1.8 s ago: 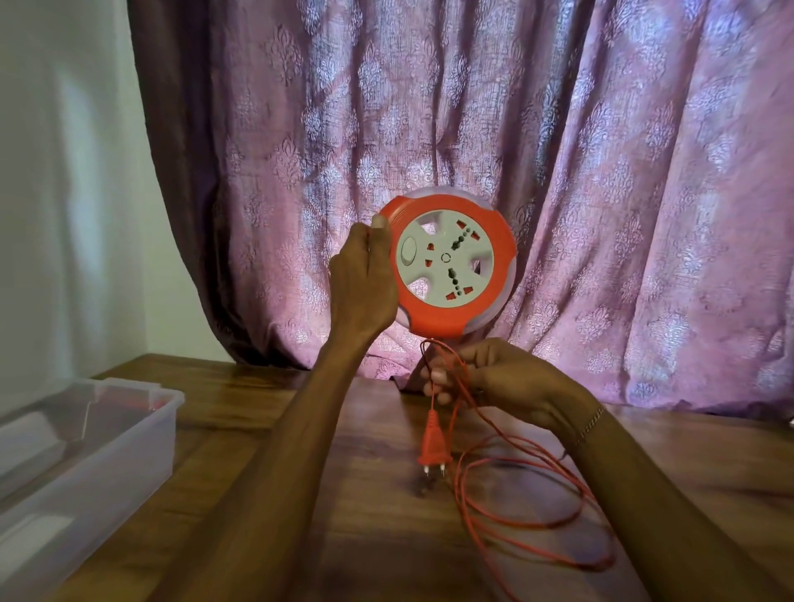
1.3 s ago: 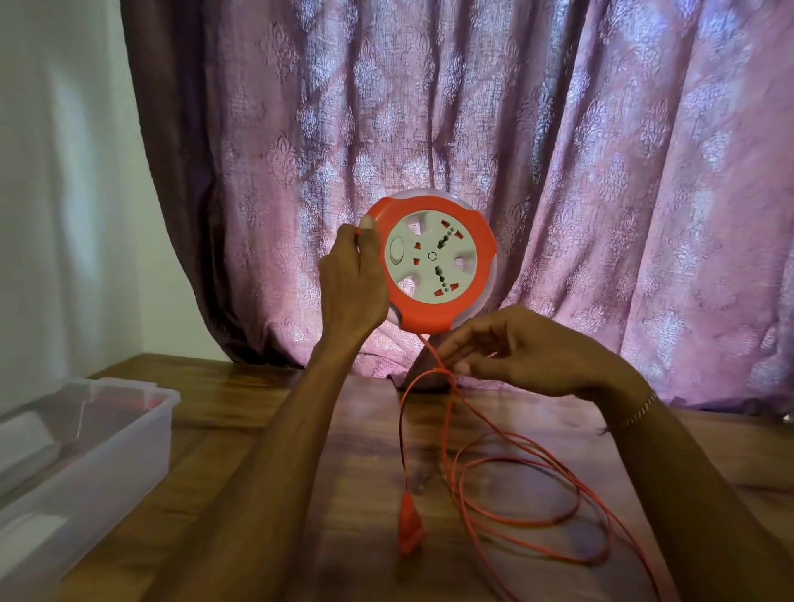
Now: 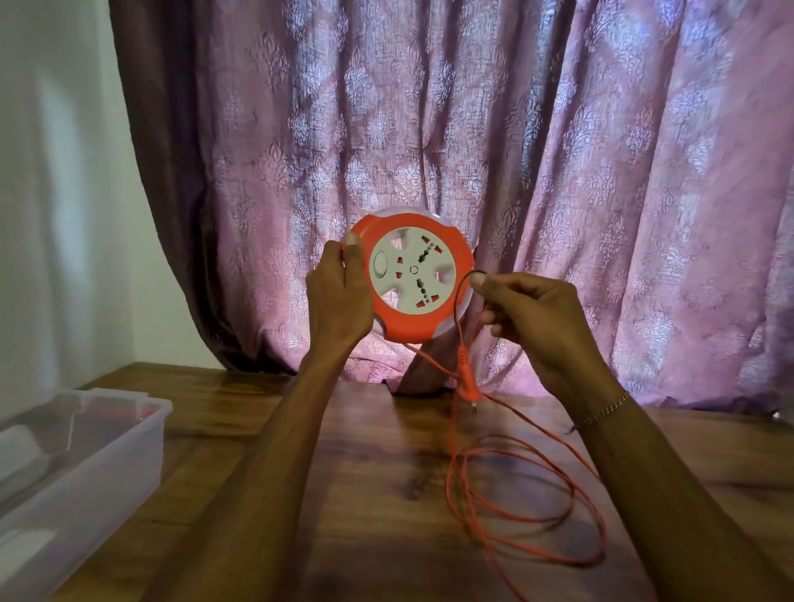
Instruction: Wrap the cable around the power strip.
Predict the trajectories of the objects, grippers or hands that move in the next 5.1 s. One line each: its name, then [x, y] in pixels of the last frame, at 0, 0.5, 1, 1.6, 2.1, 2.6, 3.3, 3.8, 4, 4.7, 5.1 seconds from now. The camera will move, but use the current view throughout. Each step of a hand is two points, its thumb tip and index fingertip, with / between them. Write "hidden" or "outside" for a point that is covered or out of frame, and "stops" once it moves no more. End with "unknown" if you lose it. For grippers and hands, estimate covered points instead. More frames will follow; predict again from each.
round orange and white power strip reel: [413, 273] [418, 275] [425, 265] [430, 271] [453, 289] [458, 287] [454, 284] [454, 280] [453, 280] [458, 287] [453, 284]
orange cable with plug: [502, 472] [511, 466] [508, 473] [513, 486] [513, 486] [511, 484] [506, 477] [491, 480] [490, 483] [485, 479] [484, 476]
left hand: [350, 234]/[361, 267] [353, 236]/[368, 266] [352, 231]/[378, 251] [365, 228]/[380, 261] [401, 232]/[395, 271] [402, 231]/[398, 272] [397, 227]/[396, 267] [392, 225]/[391, 264] [392, 224]/[392, 262] [400, 232]/[395, 272] [394, 231]/[391, 265]
right hand: [479, 280]/[477, 287] [508, 289]/[503, 292] [427, 351]/[430, 355] [502, 280]/[501, 281] [476, 345]/[432, 311] [455, 321]/[435, 269] [466, 334]/[429, 291] [435, 278]/[459, 241] [477, 283]/[450, 259] [439, 302]/[447, 250] [453, 291]/[448, 271]

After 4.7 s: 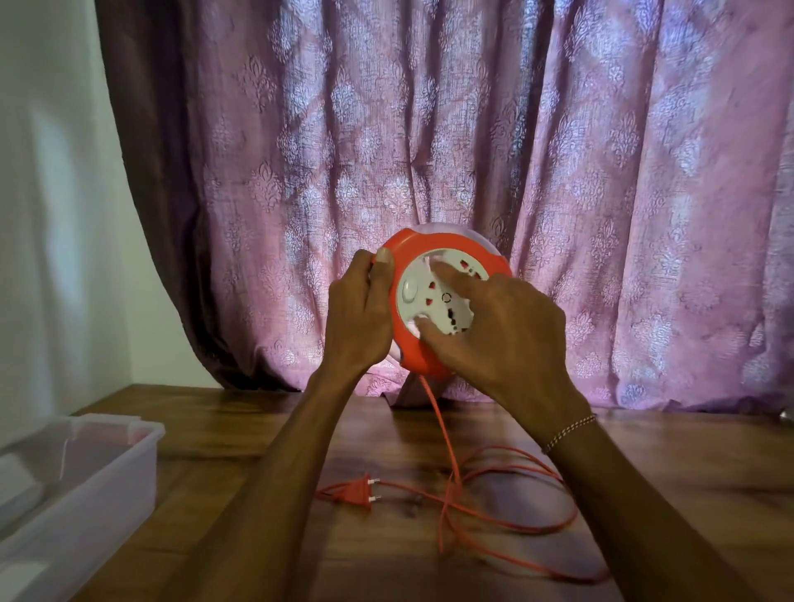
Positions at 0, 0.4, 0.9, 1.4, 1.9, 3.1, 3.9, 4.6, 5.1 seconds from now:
orange cable with plug: [478, 496] [476, 492] [473, 495] [478, 498] [479, 497] [485, 507] [498, 503] [492, 502] [489, 494]
right hand: [426, 315]/[433, 263] [440, 303]/[434, 283] [442, 329]/[415, 286] [442, 293]/[443, 267] [439, 334]/[409, 289] [421, 321]/[424, 264] [443, 339]/[410, 306] [411, 301]/[441, 257] [440, 363]/[407, 311]

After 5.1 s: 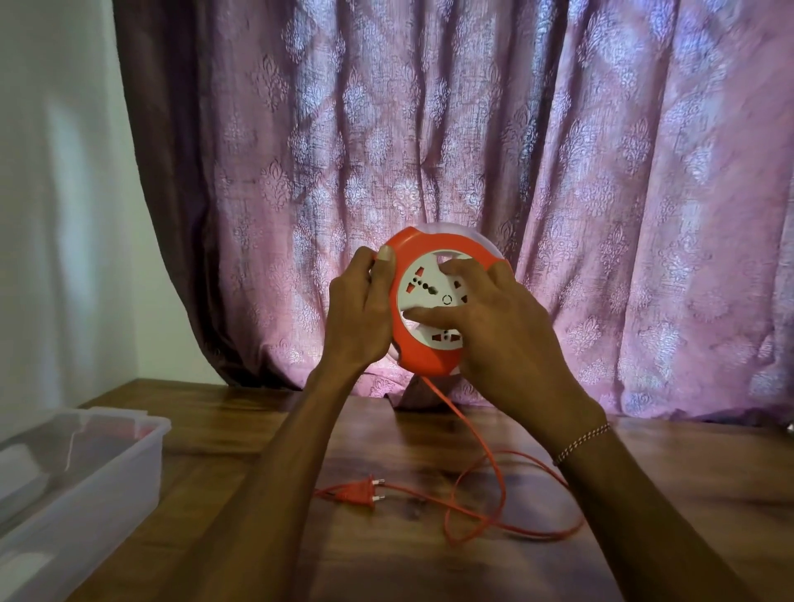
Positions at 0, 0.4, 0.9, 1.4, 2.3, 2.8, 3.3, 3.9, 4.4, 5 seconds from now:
orange cable with plug: [495, 499] [456, 480] [455, 489] [447, 456] [442, 469] [439, 436] [437, 429] [419, 395] [423, 395] [410, 390]
right hand: [447, 366]/[416, 312] [421, 303]/[458, 252] [466, 334]/[425, 307] [427, 314]/[446, 259] [450, 331]/[423, 281] [450, 298]/[457, 277] [454, 338]/[422, 295] [455, 300]/[455, 276] [458, 336]/[422, 294] [429, 308]/[454, 272]

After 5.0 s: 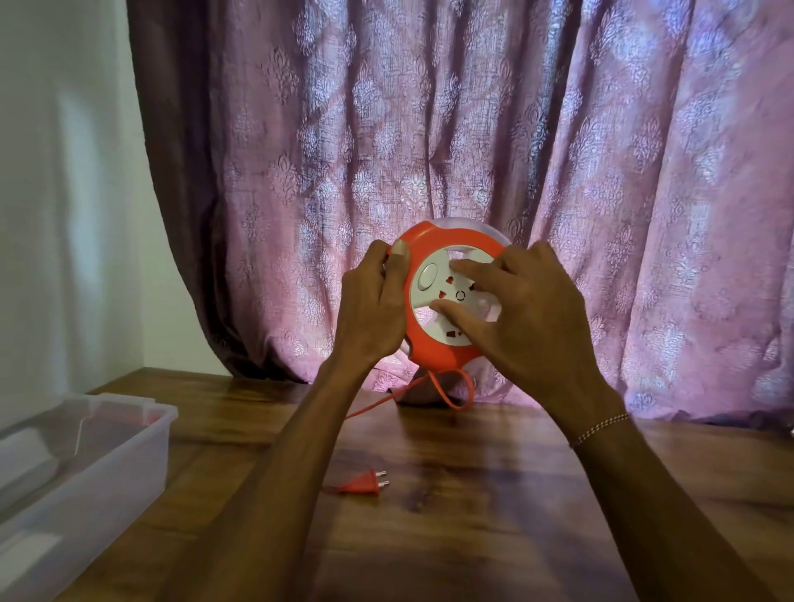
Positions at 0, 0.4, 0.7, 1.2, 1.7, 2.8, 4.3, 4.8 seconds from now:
round orange and white power strip reel: [459, 295] [443, 280] [436, 276] [423, 269] [421, 263] [425, 270] [458, 296] [456, 297]
orange cable with plug: [416, 384] [423, 366] [429, 378] [460, 427] [396, 426] [445, 433] [446, 440] [447, 442]
left hand: [401, 242]/[401, 280] [379, 232]/[384, 268] [371, 231]/[377, 265] [359, 230]/[367, 260] [352, 228]/[365, 260] [360, 230]/[372, 261] [399, 243]/[400, 279] [398, 247]/[398, 281]
right hand: [437, 303]/[461, 267] [474, 370]/[433, 356] [459, 376]/[446, 359] [454, 384]/[463, 389] [386, 423]/[378, 420] [452, 398]/[472, 388] [428, 299]/[460, 254] [467, 344]/[425, 309]

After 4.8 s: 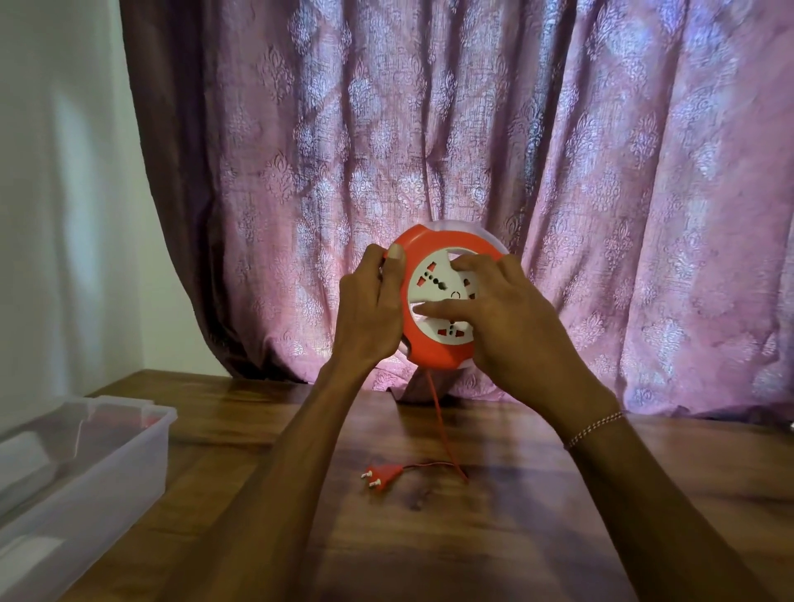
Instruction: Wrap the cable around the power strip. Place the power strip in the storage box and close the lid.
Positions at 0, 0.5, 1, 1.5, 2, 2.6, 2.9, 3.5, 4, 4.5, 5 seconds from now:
round orange and white power strip reel: [454, 295] [458, 296] [450, 289] [460, 294] [452, 291] [463, 298] [465, 303] [464, 296] [442, 298] [308, 323] [225, 352]
orange cable with plug: [447, 441] [437, 446] [430, 445] [417, 439] [400, 421] [424, 399] [420, 401] [431, 401] [416, 426] [261, 491] [158, 535]
clear plastic storage box: [74, 488] [74, 488] [74, 488] [74, 488] [74, 488] [74, 488] [74, 488] [74, 488] [74, 488] [74, 488] outside
left hand: [395, 246]/[396, 280] [398, 242]/[394, 280] [385, 237]/[386, 273] [400, 240]/[397, 277] [390, 240]/[391, 276] [404, 241]/[403, 279] [404, 245]/[404, 282] [396, 241]/[398, 282] [360, 242]/[375, 283] [148, 341]/[148, 380] [79, 487]/[37, 502]
right hand: [465, 342]/[423, 307] [424, 307]/[454, 256] [459, 329]/[421, 305] [432, 312]/[450, 249] [471, 335]/[431, 307] [445, 323]/[441, 265] [427, 311]/[460, 259] [489, 271]/[496, 278] [453, 272]/[461, 272] [327, 288]/[337, 301] [268, 299]/[258, 340]

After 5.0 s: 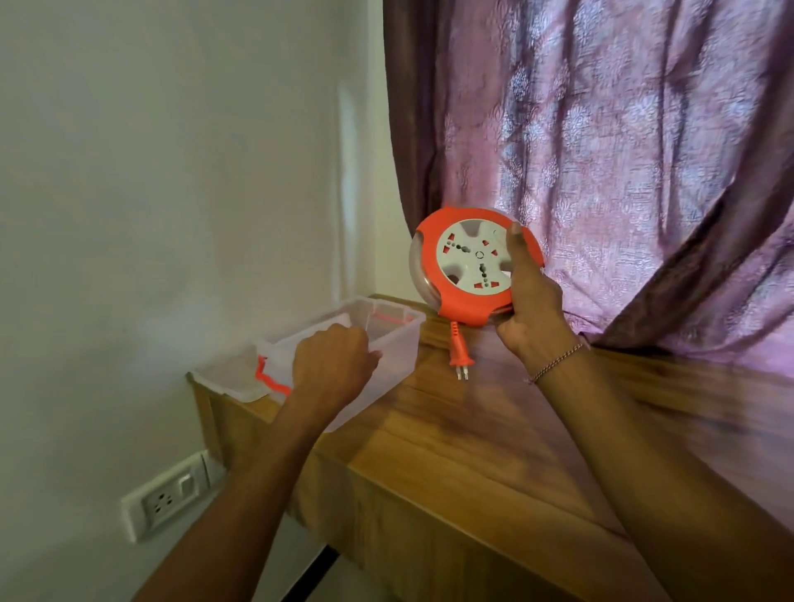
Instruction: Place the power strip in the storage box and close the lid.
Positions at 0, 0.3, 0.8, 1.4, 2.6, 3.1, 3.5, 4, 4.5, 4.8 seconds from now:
round orange and white power strip reel: [476, 261] [518, 260] [718, 266] [687, 344] [648, 390] stops
orange cable with plug: [460, 351] [503, 352] [772, 383] [781, 454] [741, 487] hidden hidden hidden hidden hidden
clear plastic storage box: [344, 364] [422, 368] [655, 414] [681, 432] [673, 424] [620, 383] stops
clear plastic lid: [231, 375] [231, 375] [231, 375] [231, 375] [231, 375] [231, 375] [264, 338] [279, 318] [371, 271] [497, 259]
left hand: [381, 342]/[359, 346] [442, 355]/[405, 366] [637, 408]/[559, 395] [617, 427]/[585, 330] [590, 402]/[564, 317] [351, 359]/[302, 333] [255, 372]/[211, 386] [258, 370]/[211, 359] [246, 274]/[299, 295] [351, 278]/[360, 276]
right hand: [509, 223]/[491, 259] [546, 227]/[530, 259] [752, 224]/[731, 257] [697, 288]/[688, 319] [613, 318]/[659, 326] [375, 322]/[390, 314] [302, 335]/[312, 322] [323, 312]/[339, 304] [453, 241]/[422, 271] [487, 269]/[495, 254]

